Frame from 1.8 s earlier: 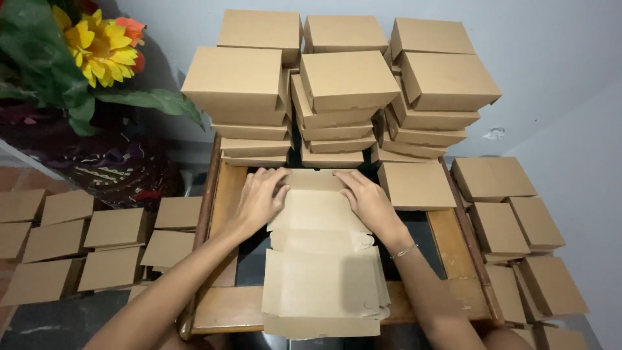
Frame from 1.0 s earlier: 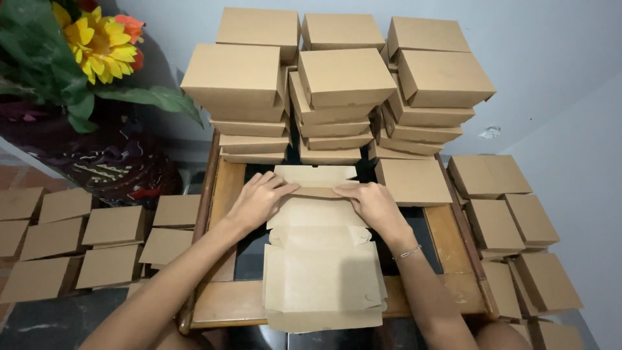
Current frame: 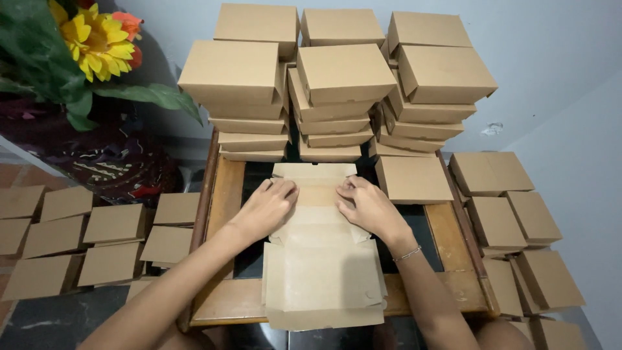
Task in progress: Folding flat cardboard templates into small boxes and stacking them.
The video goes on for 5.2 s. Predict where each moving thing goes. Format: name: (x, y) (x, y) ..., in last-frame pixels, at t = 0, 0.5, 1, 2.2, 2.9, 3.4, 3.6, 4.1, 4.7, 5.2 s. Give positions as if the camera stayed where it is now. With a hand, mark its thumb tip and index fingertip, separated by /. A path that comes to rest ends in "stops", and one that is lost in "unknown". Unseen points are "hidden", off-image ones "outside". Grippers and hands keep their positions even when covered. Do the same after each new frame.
left hand: (290, 202)/(294, 198) (330, 248)/(322, 206) (334, 256)/(334, 210) (332, 254)/(330, 220) (335, 256)/(332, 208) (320, 234)/(307, 194) (314, 229)/(300, 189) (308, 224)/(293, 184) (307, 223)/(288, 174) (306, 224)/(286, 172)
right hand: (341, 206)/(337, 193) (341, 205)/(339, 192) (340, 204)/(333, 195) (304, 196)/(297, 195) (346, 201)/(334, 198) (353, 201)/(342, 193) (351, 201)/(345, 194) (349, 202)/(347, 197) (323, 201)/(322, 201) (299, 197)/(303, 203)

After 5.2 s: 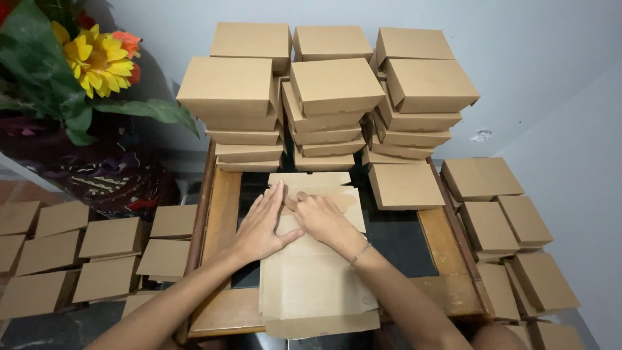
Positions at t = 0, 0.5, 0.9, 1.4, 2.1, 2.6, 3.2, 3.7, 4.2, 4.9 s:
flat brown cardboard box template: (316, 248) (317, 248) (317, 249) (318, 251) (321, 241) (329, 221) (337, 205) (356, 215) (351, 222) (353, 221)
left hand: (303, 233)/(281, 182) (304, 232)/(289, 193) (303, 232)/(290, 193) (302, 229)/(290, 194) (280, 183)/(287, 182) (256, 177)/(267, 176) (258, 187)/(263, 173) (284, 245)/(280, 201) (296, 280)/(289, 246) (288, 243)/(278, 254)
right hand: (295, 206)/(298, 212) (308, 210)/(309, 211) (335, 212)/(335, 213) (348, 224)/(347, 221) (366, 243)/(373, 227) (376, 228)/(391, 206) (410, 202)/(413, 192) (392, 158)/(400, 138) (308, 266)/(302, 243) (302, 248)/(304, 243)

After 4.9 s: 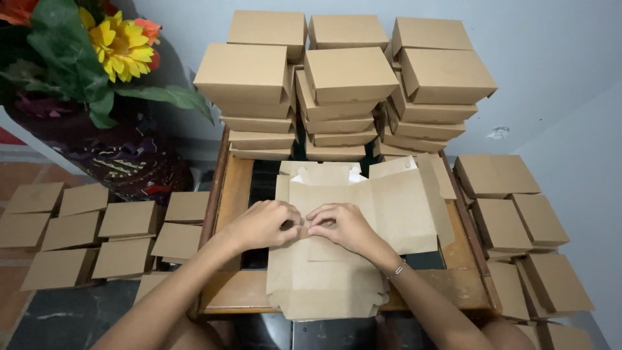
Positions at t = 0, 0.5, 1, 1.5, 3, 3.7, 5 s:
flat brown cardboard box template: (361, 210) (361, 211) (361, 211) (359, 212) (358, 213) (344, 211) (344, 211)
left hand: (295, 229)/(285, 239) (293, 229)/(301, 208) (294, 229)/(299, 196) (297, 230)/(301, 195) (303, 235)/(291, 238) (304, 266)/(303, 234) (305, 225)/(298, 234)
right hand: (309, 234)/(311, 230) (309, 236)/(314, 228) (298, 243)/(307, 228) (288, 244)/(302, 227) (327, 274)/(325, 233) (322, 266)/(324, 231) (328, 227)/(338, 241)

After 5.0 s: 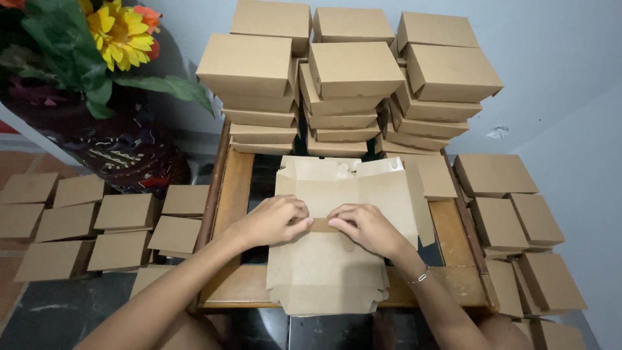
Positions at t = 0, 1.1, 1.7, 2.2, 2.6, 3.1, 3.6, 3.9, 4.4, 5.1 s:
flat brown cardboard box template: (347, 206) (345, 206) (345, 204) (345, 204) (344, 204) (344, 204) (345, 205) (342, 207) (325, 203) (321, 205)
left hand: (307, 220)/(300, 229) (300, 220)/(296, 224) (292, 225)/(305, 219) (301, 214)/(302, 213) (299, 217)/(310, 205) (300, 216)/(310, 203) (299, 218)/(306, 204) (308, 220)/(305, 216) (283, 215)/(273, 218) (302, 235)/(295, 236)
right hand: (331, 221)/(341, 236) (326, 229)/(333, 208) (317, 228)/(325, 206) (295, 226)/(302, 199) (302, 229)/(314, 200) (329, 231)/(340, 199) (344, 238)/(346, 212) (335, 263)/(347, 215) (319, 257)/(323, 221) (322, 233)/(324, 226)

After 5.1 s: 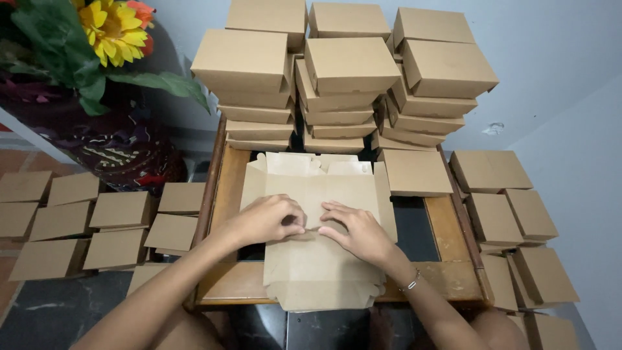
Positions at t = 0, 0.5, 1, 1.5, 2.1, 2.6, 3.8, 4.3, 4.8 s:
flat brown cardboard box template: (319, 201) (319, 201) (319, 201) (320, 202) (318, 200) (317, 202) (285, 200) stops
left hand: (300, 231)/(293, 232) (300, 242)/(315, 226) (299, 241)/(316, 218) (300, 242)/(316, 217) (299, 243)/(314, 211) (312, 246)/(319, 219) (303, 250)/(294, 227) (308, 240)/(301, 238) (305, 225)/(302, 231)
right hand: (320, 229)/(322, 222) (326, 230)/(325, 214) (314, 229)/(320, 208) (316, 230)/(323, 206) (335, 236)/(341, 218) (336, 238)/(337, 220) (340, 258)/(336, 225) (341, 242)/(342, 240) (344, 227)/(351, 234)

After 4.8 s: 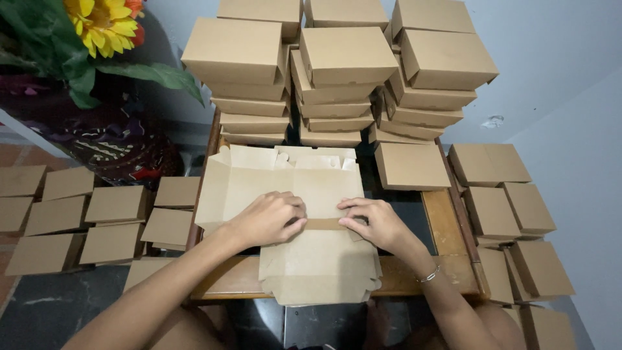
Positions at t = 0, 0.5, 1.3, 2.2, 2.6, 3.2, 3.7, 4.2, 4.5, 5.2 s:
flat brown cardboard box template: (281, 195) (281, 195) (281, 195) (280, 196) (281, 196) (281, 195) (281, 195) (271, 192) (265, 192) (265, 195)
left hand: (301, 219)/(298, 225) (301, 215)/(298, 216) (302, 219)/(297, 221) (297, 212)/(292, 228) (297, 212)/(292, 229) (300, 219)/(301, 221) (300, 226)/(301, 218) (287, 220)/(280, 221) (280, 218)/(273, 221) (317, 234)/(311, 237)
right hand: (341, 221)/(348, 228) (336, 228)/(347, 217) (324, 228)/(336, 211) (298, 227)/(305, 205) (299, 226)/(307, 208) (327, 228)/(337, 208) (341, 233)/(348, 213) (339, 246)/(338, 223) (333, 250)/(332, 225) (335, 225)/(335, 221)

